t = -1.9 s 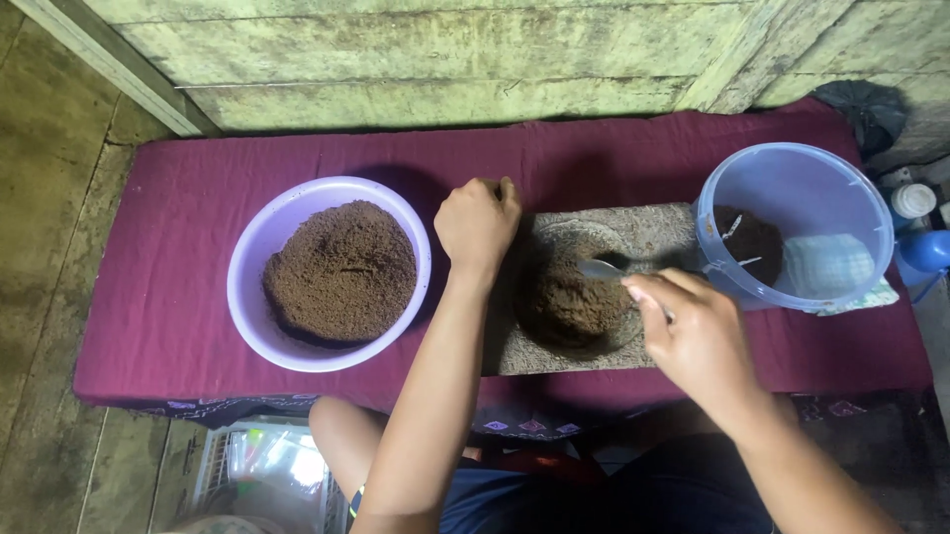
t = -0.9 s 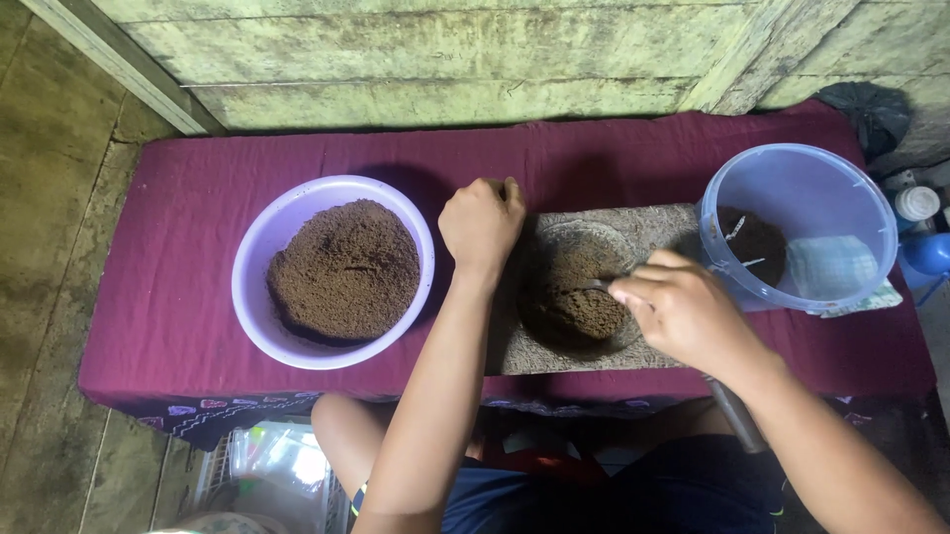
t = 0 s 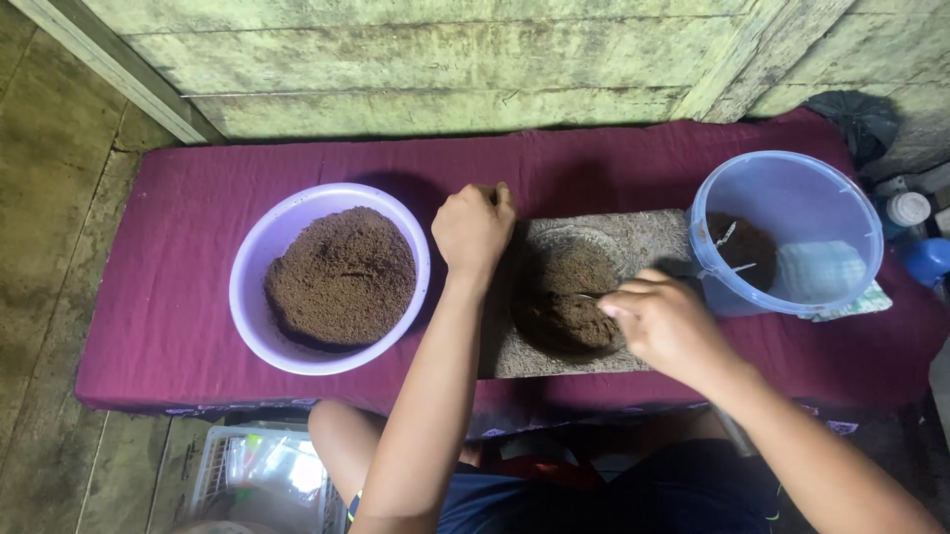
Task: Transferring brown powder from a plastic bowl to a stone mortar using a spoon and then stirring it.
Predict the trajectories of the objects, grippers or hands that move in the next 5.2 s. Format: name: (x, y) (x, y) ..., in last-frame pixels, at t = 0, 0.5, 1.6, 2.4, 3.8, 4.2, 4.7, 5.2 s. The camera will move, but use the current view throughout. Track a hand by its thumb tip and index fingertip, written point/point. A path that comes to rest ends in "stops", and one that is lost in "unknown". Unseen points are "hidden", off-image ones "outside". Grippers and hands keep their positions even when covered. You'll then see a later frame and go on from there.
metal spoon: (601, 298) (607, 296) (579, 316) (628, 289) (584, 312) (629, 268) (623, 291) (615, 299)
right hand: (616, 309)/(600, 309) (620, 301)/(607, 302) (593, 317)/(574, 315) (647, 291)/(622, 289) (599, 323)/(576, 319) (639, 275)/(623, 274) (633, 293)/(613, 290) (642, 315)/(617, 311)

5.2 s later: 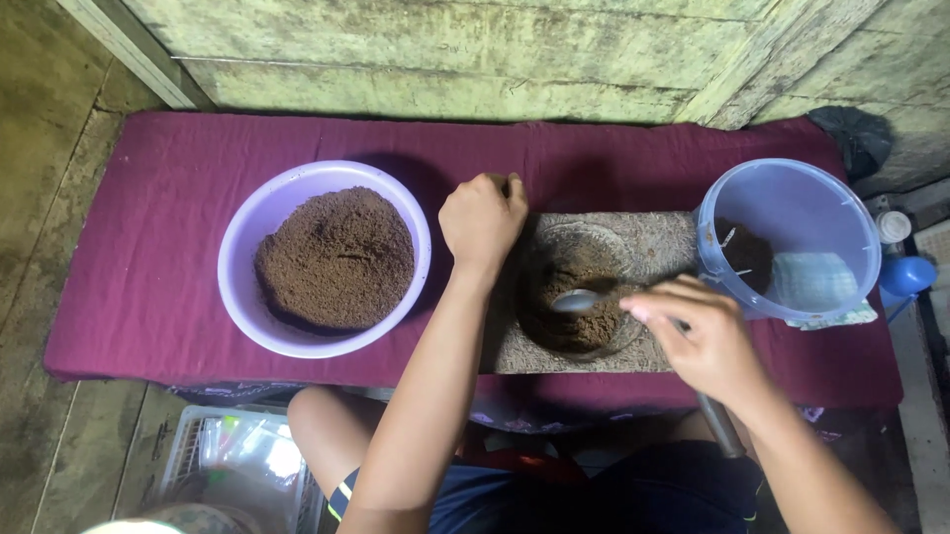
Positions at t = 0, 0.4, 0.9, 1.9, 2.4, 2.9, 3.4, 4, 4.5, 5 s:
metal spoon: (616, 300) (611, 300) (615, 302) (592, 282) (619, 278) (597, 312) (608, 285) (630, 265) (613, 290) (596, 291)
left hand: (506, 183)/(505, 206) (506, 182)/(505, 204) (505, 174)/(495, 193) (488, 188)/(487, 196) (492, 188)/(495, 201) stops
right hand: (642, 317)/(618, 312) (631, 299)/(614, 298) (631, 300)/(618, 290) (609, 293)/(584, 289) (629, 288)/(612, 288) (618, 326)/(601, 314) (619, 293)/(605, 296) (635, 283)/(614, 283) (624, 294)/(610, 298) (615, 287)/(597, 289)

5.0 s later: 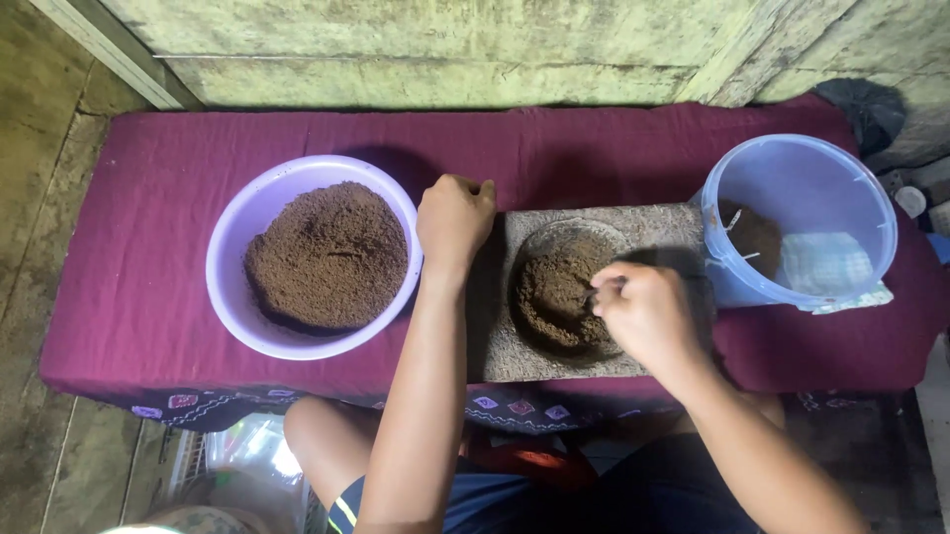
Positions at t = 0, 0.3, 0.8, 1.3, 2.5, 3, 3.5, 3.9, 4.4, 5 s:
metal spoon: (597, 295) (599, 306) (606, 283) (649, 266) (625, 278) (662, 295) (584, 315) (619, 278) (651, 255) (745, 223)
rectangular stone mortar: (588, 292) (589, 294) (585, 297) (590, 292) (587, 294) (587, 294) (588, 294) (590, 294) (588, 273) (576, 283)
left hand: (484, 192)/(485, 205) (483, 192)/(486, 208) (482, 193)/(484, 207) (483, 194)/(484, 205) (482, 194)/(482, 205) (481, 192)/(482, 208) (485, 190)/(486, 204) (488, 193)/(484, 202) (486, 167)/(490, 191) (466, 207)/(523, 180)
right hand: (617, 290)/(597, 293) (620, 298)/(603, 300) (616, 300)/(612, 305) (642, 288)/(633, 291) (649, 291)/(623, 290) (663, 293)/(649, 304) (610, 306)/(587, 311) (634, 282)/(615, 277) (685, 243)/(671, 241) (801, 216)/(779, 213)

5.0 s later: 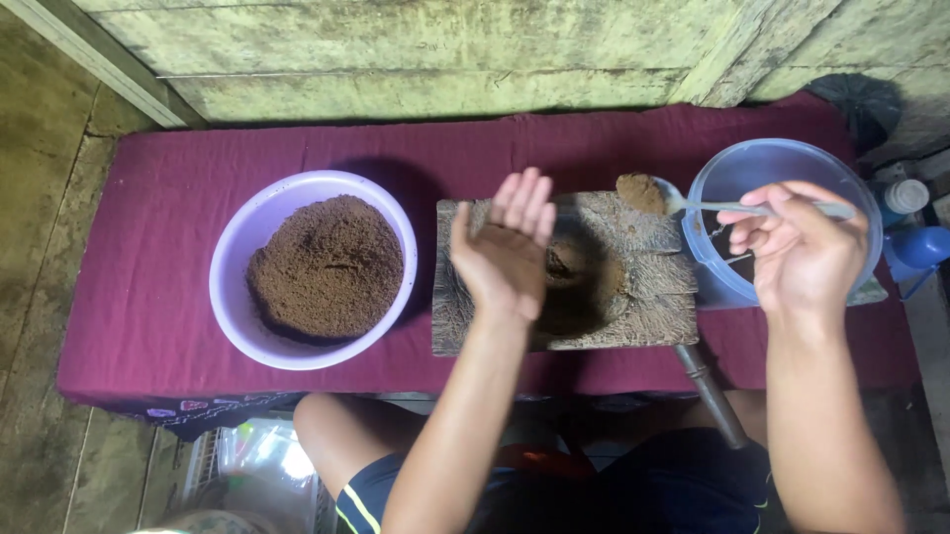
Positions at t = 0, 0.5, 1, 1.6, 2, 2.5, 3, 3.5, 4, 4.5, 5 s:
metal spoon: (727, 208) (635, 204) (339, 234) (621, 228) (595, 290) (556, 297) (593, 276) (626, 284) (597, 286) (639, 268) (587, 302)
left hand: (460, 202)/(514, 174) (448, 218)/(504, 176) (200, 341)/(223, 285) (411, 158)/(405, 128) (493, 175)/(484, 189) (495, 185)/(485, 199) (497, 182)/(485, 199) (501, 182)/(488, 199) (506, 180)/(494, 195) (506, 182)/(490, 198) (504, 182)/(487, 199)
right hand: (780, 199)/(759, 197) (688, 185)/(664, 186) (368, 241)/(346, 240) (654, 233)/(628, 224) (609, 289)/(590, 296) (572, 309)/(550, 308) (607, 285)/(583, 290) (650, 295)/(625, 290) (605, 292)/(590, 293) (651, 283)/(631, 280) (590, 313)/(579, 307)

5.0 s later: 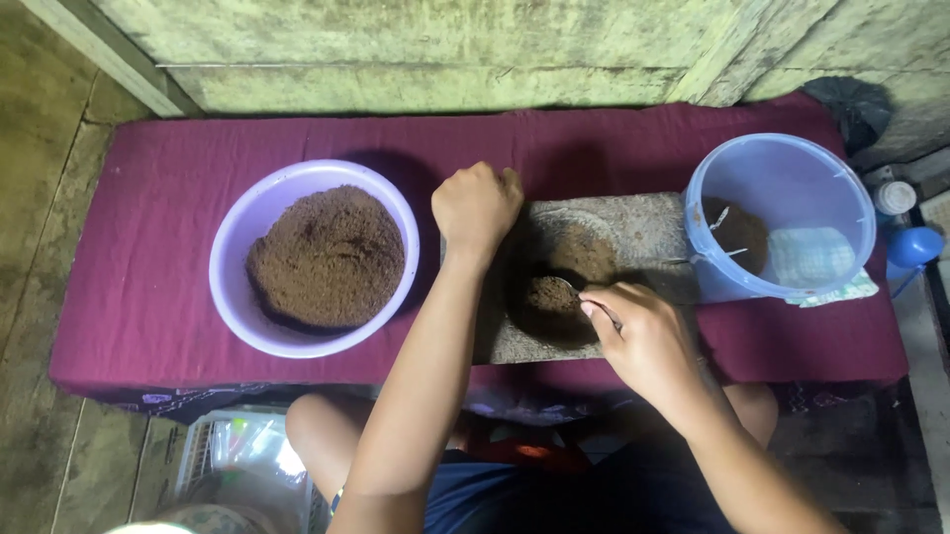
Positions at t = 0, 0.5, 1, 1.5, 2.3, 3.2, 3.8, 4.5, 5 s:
metal spoon: (585, 297) (584, 289) (597, 278) (624, 261) (618, 253) (631, 262) stops
left hand: (504, 176)/(486, 193) (506, 177)/(487, 200) (509, 177)/(491, 200) (507, 175)/(494, 200) (508, 175)/(495, 201) (504, 174)/(495, 199) (521, 176)/(507, 181) (504, 190)/(502, 175) (499, 176)/(503, 158)
right hand: (588, 308)/(577, 302) (583, 294)/(583, 291) (608, 287)/(595, 283) (637, 279)/(622, 274) (629, 258)/(613, 257) (637, 263)/(622, 261) (659, 260)/(641, 252) (655, 258)/(639, 251) (654, 253)/(639, 248)

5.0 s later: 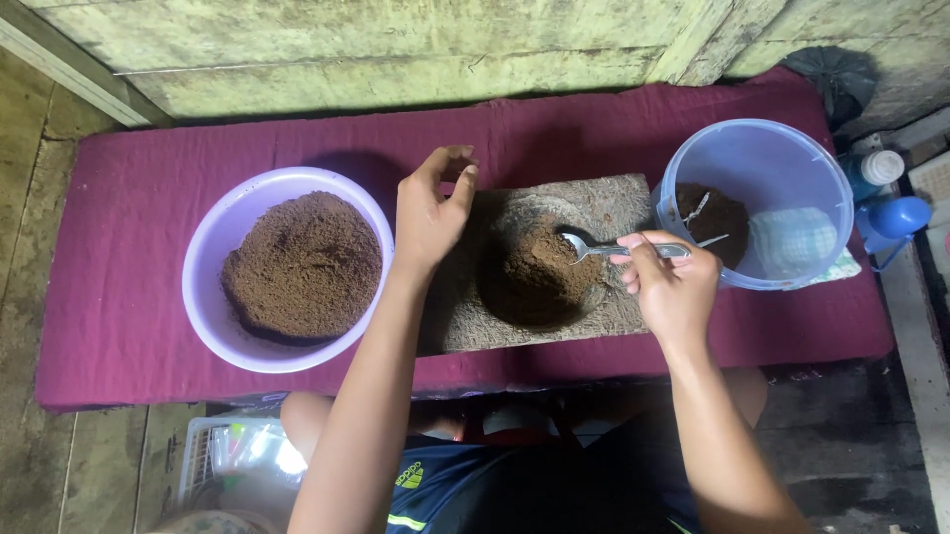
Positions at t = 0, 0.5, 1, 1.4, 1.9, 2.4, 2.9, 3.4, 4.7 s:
metal spoon: (612, 251) (630, 253) (693, 248) (638, 222) (386, 203) (324, 212) (615, 233) (566, 259) (594, 273)
left hand: (472, 174)/(475, 155) (434, 171)/(452, 157) (442, 207)/(497, 180) (437, 208)/(495, 170) (212, 270)/(254, 210) (147, 327)/(172, 271) (431, 105)/(442, 83) (493, 122)/(494, 122) (501, 131)/(500, 135)
right hand: (634, 246)/(619, 242) (659, 248)/(644, 242) (732, 240)/(720, 234) (689, 212)/(669, 210) (405, 183)/(396, 185) (356, 220)/(324, 213) (636, 237)/(630, 224) (576, 255)/(565, 250) (608, 281)/(597, 274)

